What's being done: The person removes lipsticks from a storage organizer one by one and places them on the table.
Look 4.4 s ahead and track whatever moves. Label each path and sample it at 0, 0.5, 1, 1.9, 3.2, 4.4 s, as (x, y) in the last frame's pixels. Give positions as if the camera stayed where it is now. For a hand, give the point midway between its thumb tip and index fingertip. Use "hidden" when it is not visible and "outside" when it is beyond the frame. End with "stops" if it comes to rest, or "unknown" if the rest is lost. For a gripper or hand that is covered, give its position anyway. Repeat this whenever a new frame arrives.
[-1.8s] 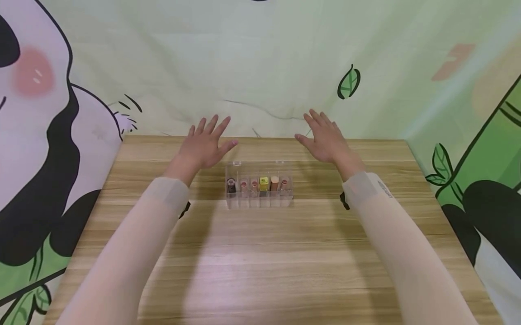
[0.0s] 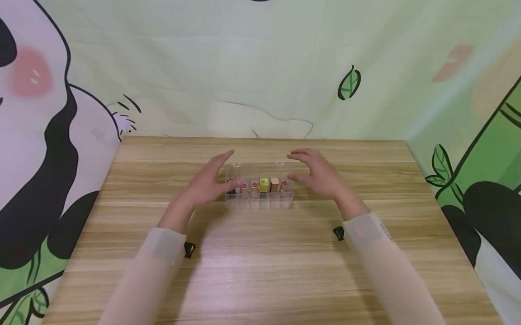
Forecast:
left hand: (237, 165) (239, 171) (239, 174) stops
right hand: (283, 165) (280, 172) (278, 178) (277, 180) (278, 180) (279, 176)

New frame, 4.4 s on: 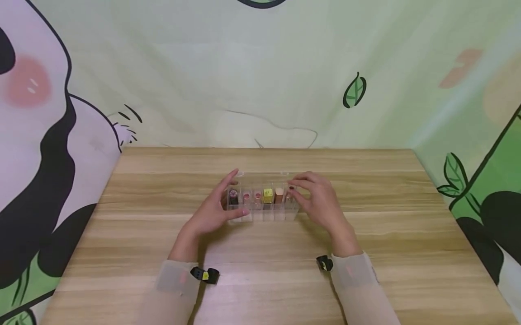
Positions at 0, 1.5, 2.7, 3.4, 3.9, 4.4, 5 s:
clear rose-gold lipstick: (290, 192) (310, 175) (305, 191) stops
right hand: (283, 186) (307, 170) (299, 183) (299, 184) (299, 181) (277, 190) (273, 193)

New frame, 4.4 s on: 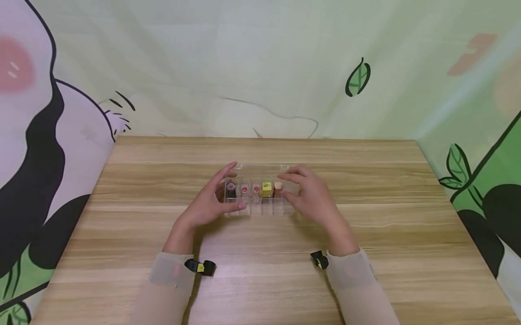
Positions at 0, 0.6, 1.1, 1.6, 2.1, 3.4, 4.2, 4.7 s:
peach-brown lipstick: (278, 190) (278, 189) (277, 189) (278, 189) (279, 187) (288, 176) (303, 169) (308, 167)
right hand: (276, 183) (271, 185) (271, 185) (271, 185) (274, 182) (288, 171) (304, 164) (309, 162)

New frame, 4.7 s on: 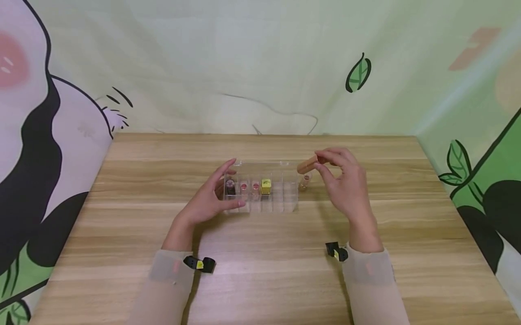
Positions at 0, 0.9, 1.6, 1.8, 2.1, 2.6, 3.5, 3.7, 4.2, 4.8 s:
peach-brown lipstick: (308, 164) (321, 165) (322, 166) (322, 168) (321, 171) (319, 174) (315, 179) stops
right hand: (308, 160) (319, 159) (319, 160) (318, 161) (316, 164) (314, 167) (310, 171) stops

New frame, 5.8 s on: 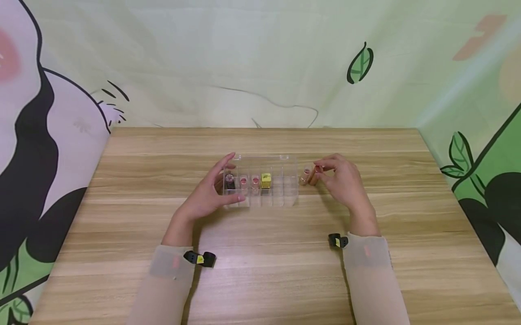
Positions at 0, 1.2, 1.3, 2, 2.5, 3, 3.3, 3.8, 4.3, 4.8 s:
right hand: (308, 168) (297, 168) (297, 168) (288, 172) (281, 175) (275, 177) (271, 177) (268, 177) (263, 177) (262, 178)

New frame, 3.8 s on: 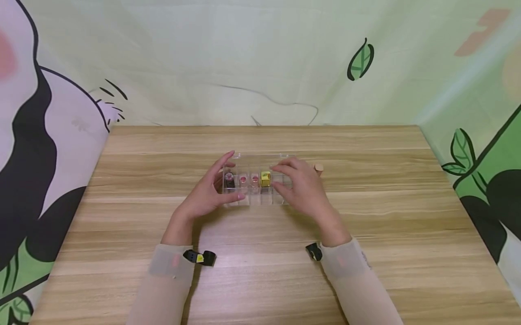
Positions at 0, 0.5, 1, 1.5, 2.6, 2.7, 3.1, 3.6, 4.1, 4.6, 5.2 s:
square gold lipstick: (265, 179) (265, 179) (266, 179) (266, 180) (266, 179) (267, 179) (266, 180) (267, 179) (269, 177) (271, 174) (275, 171)
right hand: (268, 176) (262, 176) (262, 177) (263, 178) (263, 178) (263, 178) (264, 177) (265, 175) (267, 172) (270, 170) (274, 166)

